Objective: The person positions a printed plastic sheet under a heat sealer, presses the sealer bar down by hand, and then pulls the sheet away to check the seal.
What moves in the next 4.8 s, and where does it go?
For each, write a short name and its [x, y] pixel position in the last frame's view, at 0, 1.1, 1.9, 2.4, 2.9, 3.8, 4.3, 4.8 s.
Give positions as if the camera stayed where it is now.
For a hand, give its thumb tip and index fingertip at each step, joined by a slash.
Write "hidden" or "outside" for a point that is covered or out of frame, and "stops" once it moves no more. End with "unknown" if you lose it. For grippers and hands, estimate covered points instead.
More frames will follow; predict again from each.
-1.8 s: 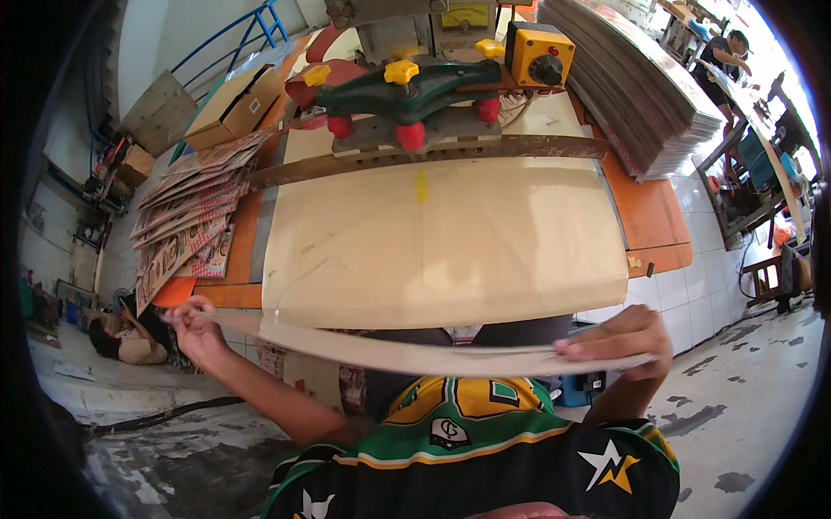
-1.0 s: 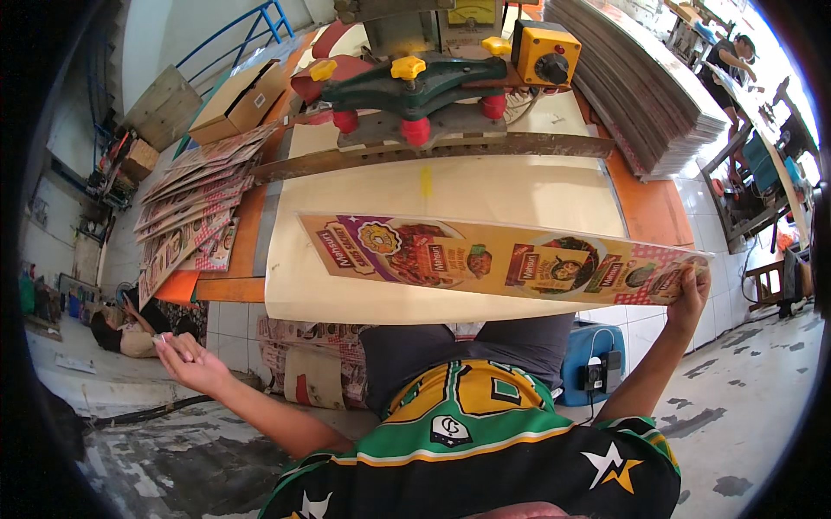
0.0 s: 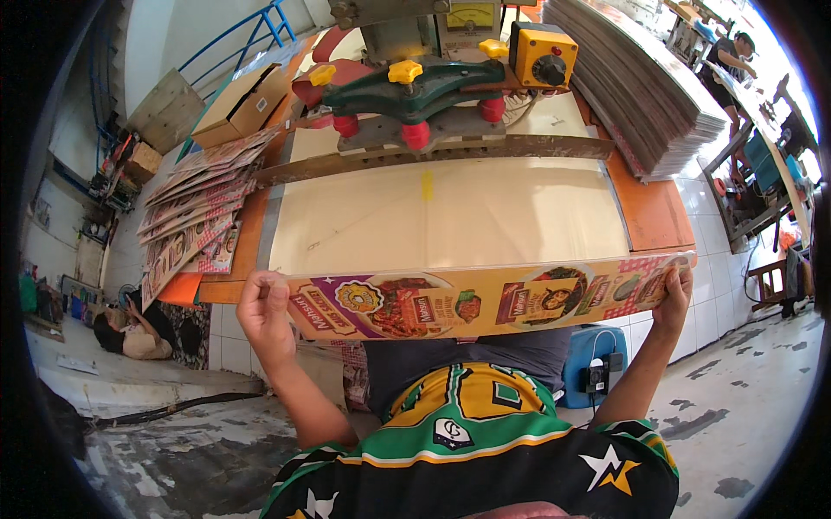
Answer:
long printed sheet in plastic sleeve: [483, 302] [371, 245] [170, 172] [201, 175] [209, 167] stops
left hand: [277, 284]/[280, 283] [320, 342]/[340, 284] [163, 195]/[171, 199] [213, 190]/[220, 199] [281, 263]/[291, 270] [311, 271]/[318, 276] [316, 269]/[318, 276] [318, 268]/[318, 275]
right hand: [674, 272]/[669, 249] [577, 248]/[564, 237] [527, 266]/[518, 265] [531, 269]/[520, 267] [529, 273]/[516, 272] [734, 121]/[730, 126] [728, 112]/[727, 118] [726, 110]/[724, 120]

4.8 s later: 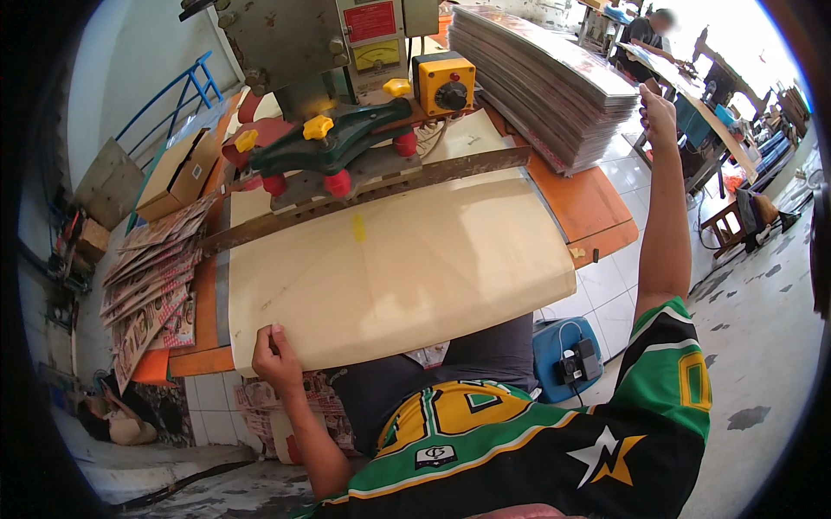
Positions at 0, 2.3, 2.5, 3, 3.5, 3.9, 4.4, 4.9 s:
long printed sheet in plastic sleeve: [558, 48] [611, 88] [507, 176] [433, 287] [403, 305] [413, 314] [412, 258] [412, 238]
left hand: [275, 325]/[277, 331] [273, 326]/[279, 332] [252, 339]/[274, 332] [247, 347]/[248, 330] [216, 352]/[221, 323] [220, 343]/[236, 346] [199, 288]/[217, 282] [192, 265]/[203, 268]
right hand: [640, 85]/[639, 96] [698, 215]/[692, 197] [683, 226]/[676, 205] [606, 219]/[591, 204] [564, 221]/[542, 203] [556, 211]/[543, 207] [572, 159]/[553, 155] [570, 135]/[552, 133]

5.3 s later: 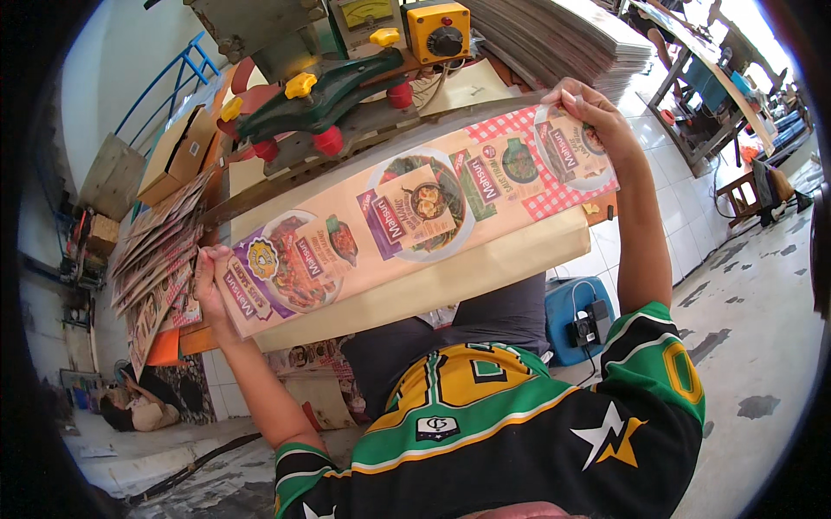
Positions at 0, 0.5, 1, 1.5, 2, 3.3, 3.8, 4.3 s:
long printed sheet in plastic sleeve: [405, 210] [396, 219] [398, 219] [386, 216] [379, 193] stops
left hand: [200, 254]/[211, 256] [210, 277]/[222, 257] [241, 286]/[249, 285] [243, 268]/[247, 264] [245, 242]/[246, 236] [254, 234]/[251, 233] stops
right hand: [565, 97]/[550, 101] [554, 154]/[551, 155] [554, 178]/[549, 183] [525, 166]/[531, 167] [503, 143]/[502, 137] [508, 139]/[509, 135] [509, 140]/[509, 135] unknown

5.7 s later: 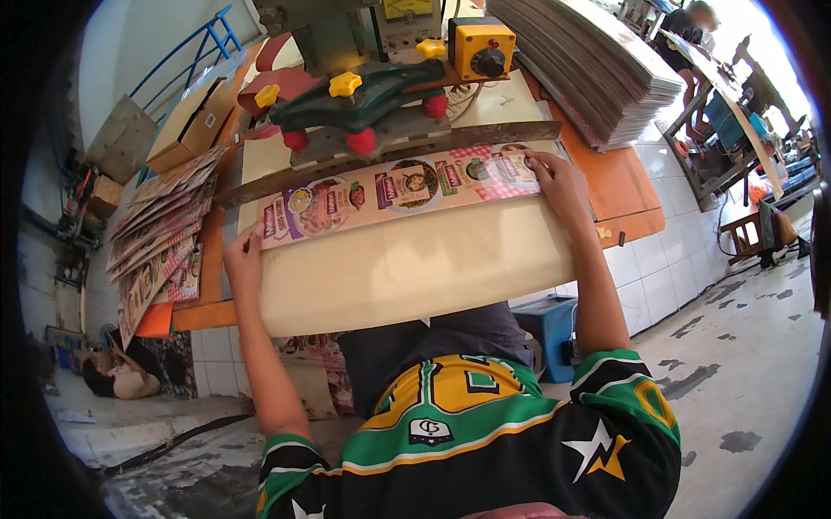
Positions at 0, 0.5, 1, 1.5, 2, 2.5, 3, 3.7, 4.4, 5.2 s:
left hand: [259, 227]/[258, 221] [258, 247]/[257, 232] [260, 246]/[258, 231] [260, 246]/[259, 232] [260, 245]/[259, 231] [261, 245]/[259, 231] [261, 246]/[258, 231] [263, 221]/[264, 203] stops

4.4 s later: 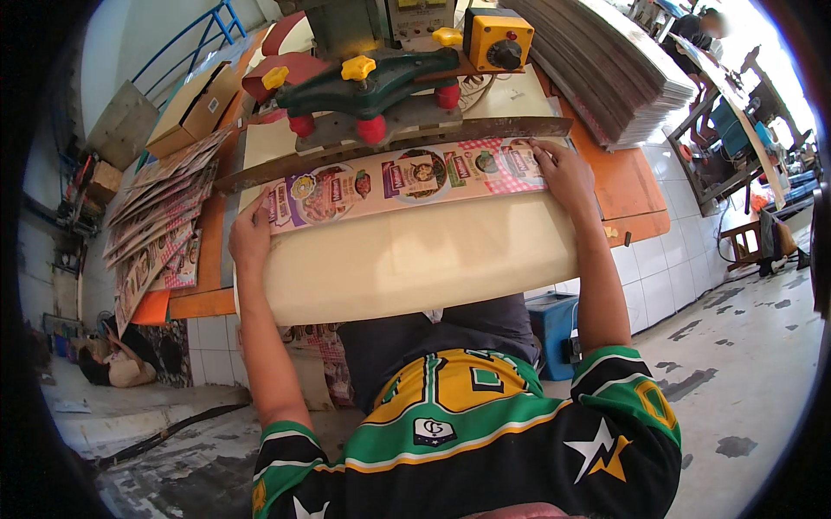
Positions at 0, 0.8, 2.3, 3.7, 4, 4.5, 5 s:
left hand: [264, 201]/[265, 190] [263, 204]/[266, 191] [262, 204]/[261, 193] [226, 217]/[210, 217] stops
right hand: [537, 148]/[536, 145] [537, 149]/[535, 144] [544, 156]/[535, 144] [582, 146]/[563, 160] stops

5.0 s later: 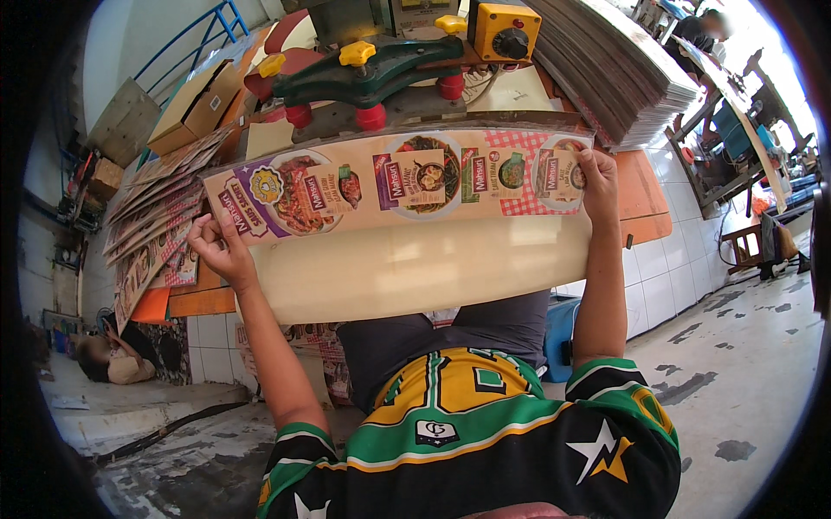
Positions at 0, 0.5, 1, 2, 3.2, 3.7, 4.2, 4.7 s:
long printed sheet in plastic sleeve: [403, 179] [402, 184] [401, 184] [410, 218] [415, 327] [430, 326] [428, 332] [415, 335]
right hand: [584, 149]/[565, 160] [583, 148]/[564, 157] [581, 148]/[561, 157] [563, 146]/[560, 165] [448, 331]/[434, 319] [428, 345]/[430, 330] [424, 349]/[426, 334] [407, 351]/[411, 336]

